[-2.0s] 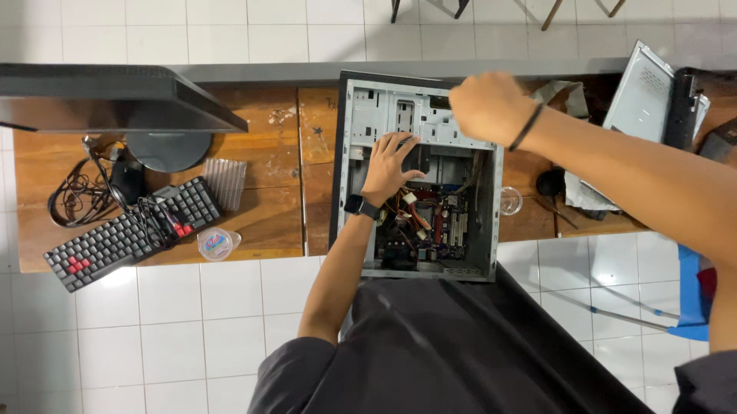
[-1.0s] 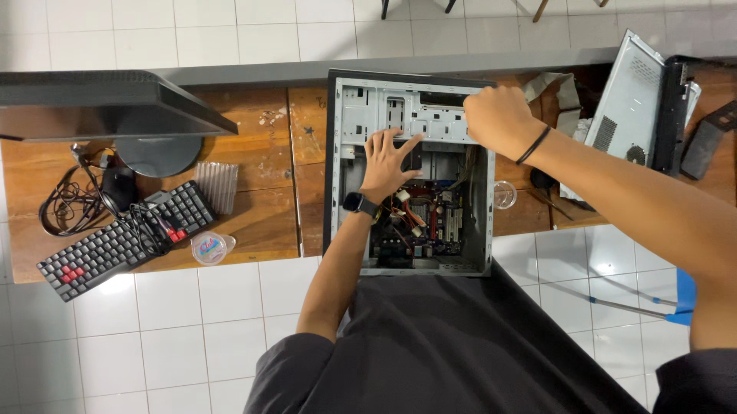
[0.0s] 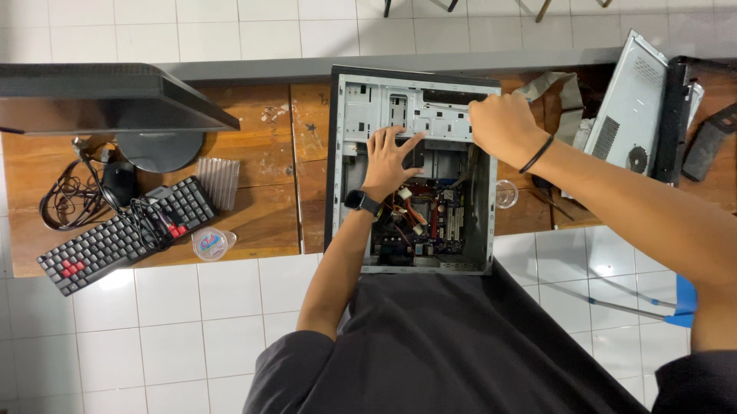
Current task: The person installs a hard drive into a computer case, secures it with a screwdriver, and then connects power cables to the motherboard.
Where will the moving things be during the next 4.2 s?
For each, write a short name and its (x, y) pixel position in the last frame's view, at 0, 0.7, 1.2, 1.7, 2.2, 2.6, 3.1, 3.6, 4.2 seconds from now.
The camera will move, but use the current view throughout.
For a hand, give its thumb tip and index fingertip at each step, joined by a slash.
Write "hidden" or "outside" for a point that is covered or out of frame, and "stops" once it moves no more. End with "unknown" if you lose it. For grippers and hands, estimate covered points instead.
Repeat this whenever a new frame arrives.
long screwdriver: (463, 112) (462, 113) (462, 112) (461, 115) (463, 113) (461, 116) (459, 112) (455, 107) (451, 91)
right hand: (477, 121)/(486, 136) (476, 127)/(484, 135) (475, 125)/(483, 134) (465, 123)/(476, 131) (474, 130)/(478, 128) (468, 129)/(477, 131) (466, 116)/(471, 119) (465, 114)/(470, 116) (465, 86)/(483, 82)

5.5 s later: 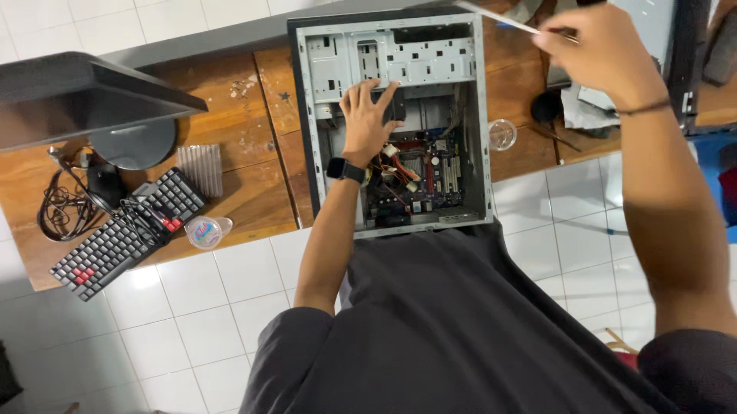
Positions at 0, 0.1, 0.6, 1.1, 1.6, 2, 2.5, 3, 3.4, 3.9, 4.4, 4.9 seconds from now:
long screwdriver: (526, 28) (551, 39) (547, 132) (526, 120) (523, 122) (512, 130) stops
bundle of colored power cables: (391, 168) (391, 168) (398, 166) (389, 169) (364, 140) (370, 136) (389, 141) (393, 161) (393, 156) stops
left hand: (414, 123)/(407, 69) (417, 123)/(410, 69) (410, 153)/(425, 134) (401, 158)/(407, 153) (364, 139)/(366, 125) (367, 137)/(363, 117) (390, 133)/(388, 115) (399, 149)/(398, 132) (401, 151)/(401, 145) (386, 151)/(380, 158) (375, 148)/(385, 121) (376, 147)/(386, 134)
right hand: (541, 42)/(539, 49) (567, 59)/(568, 80) (561, 140)/(565, 128) (535, 137)/(549, 116) (528, 137)/(542, 114) (534, 124)/(552, 109) (481, 141)/(470, 146) (385, 184)/(383, 177) (398, 171)/(395, 171) (405, 181)/(402, 180) (393, 206)/(407, 190) (417, 191)/(406, 185)

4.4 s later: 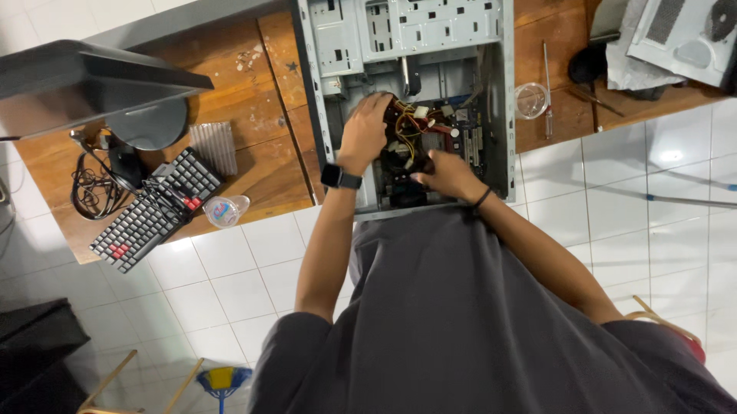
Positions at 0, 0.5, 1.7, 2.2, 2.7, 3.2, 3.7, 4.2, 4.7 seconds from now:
bundle of colored power cables: (409, 127) (408, 123) (402, 125) (401, 123) (400, 127) (411, 152) (418, 161) (406, 142) (407, 118)
left hand: (389, 121)/(399, 90) (390, 119)/(400, 104) (385, 114)/(391, 104) (384, 115)/(395, 101) (396, 110)/(404, 99) (404, 151)/(415, 127) (409, 150)/(417, 139) (376, 139)/(373, 112) (378, 136)/(381, 134)
right hand: (410, 183)/(425, 164) (436, 166)/(424, 159) (461, 154)/(470, 171) (431, 150)/(454, 121) (401, 144)/(407, 129) (432, 176)/(427, 161) (440, 175)/(428, 160) (438, 176)/(431, 168) (426, 134)/(424, 118)

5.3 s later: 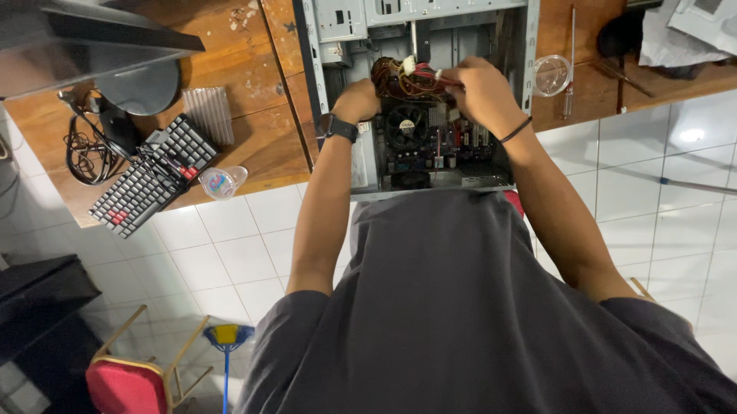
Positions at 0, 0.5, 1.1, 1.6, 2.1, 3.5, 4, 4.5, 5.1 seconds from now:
bundle of colored power cables: (412, 79) (408, 83) (413, 89) (416, 88) (416, 86) (408, 90) (409, 94) (415, 90) (422, 92)
left hand: (386, 106)/(382, 113) (381, 114)/(380, 120) (405, 89)/(408, 87) (406, 95)/(391, 104) (393, 95)/(408, 101) (385, 103)/(386, 63) (432, 91)/(396, 47) (442, 114)/(405, 44) (393, 92)/(398, 75)
right hand: (444, 86)/(431, 76) (432, 103)/(430, 92) (425, 113)/(428, 127) (448, 85)/(434, 111) (454, 66)/(441, 90) (445, 81)/(431, 111) (438, 85)/(423, 115) (432, 99)/(412, 120) (440, 107)/(442, 97)

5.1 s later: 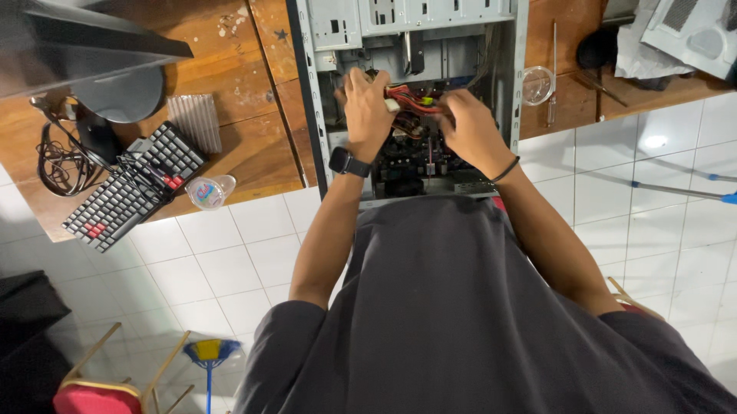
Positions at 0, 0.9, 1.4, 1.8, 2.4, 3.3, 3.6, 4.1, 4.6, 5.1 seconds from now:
left hand: (382, 100)/(387, 84) (388, 82)/(404, 63) (396, 83)/(403, 72) (403, 91)/(404, 81) (392, 94)/(399, 87) (401, 78)/(398, 79) stops
right hand: (429, 115)/(431, 106) (434, 85)/(425, 83) (410, 83)/(408, 95) (403, 88)/(401, 95) (432, 81)/(432, 102) (408, 83)/(400, 90) (399, 87)/(394, 91) (395, 94)/(391, 94) (405, 85)/(401, 87) (408, 93)/(403, 91)

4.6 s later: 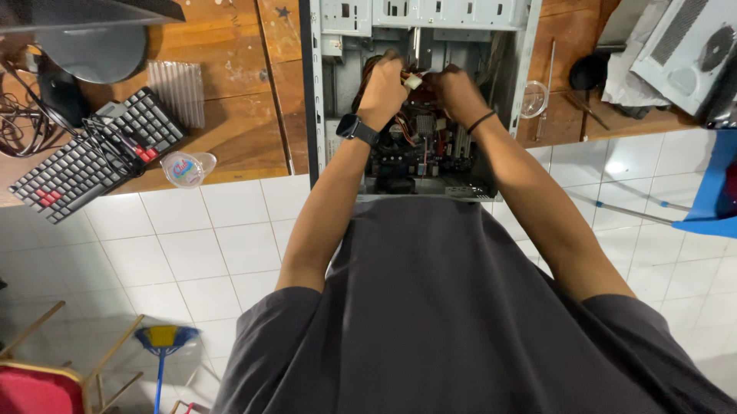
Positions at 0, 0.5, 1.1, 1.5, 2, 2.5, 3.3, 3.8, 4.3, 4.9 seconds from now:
left hand: (411, 83)/(413, 81) (409, 80)/(409, 82) (407, 80)/(409, 79) (407, 71)/(412, 67) (407, 58)/(398, 76) (402, 80)/(412, 72) (388, 78)/(384, 29) (400, 77)/(398, 71) (403, 91)/(396, 77) (396, 65)/(404, 57)
right hand: (416, 84)/(410, 86) (416, 92)/(410, 90) (410, 85)/(406, 90) (405, 92)/(399, 96) (426, 89)/(442, 103) (412, 85)/(412, 96) (401, 92)/(416, 105) (427, 78)/(425, 94) (397, 96)/(390, 97) (402, 85)/(392, 82)

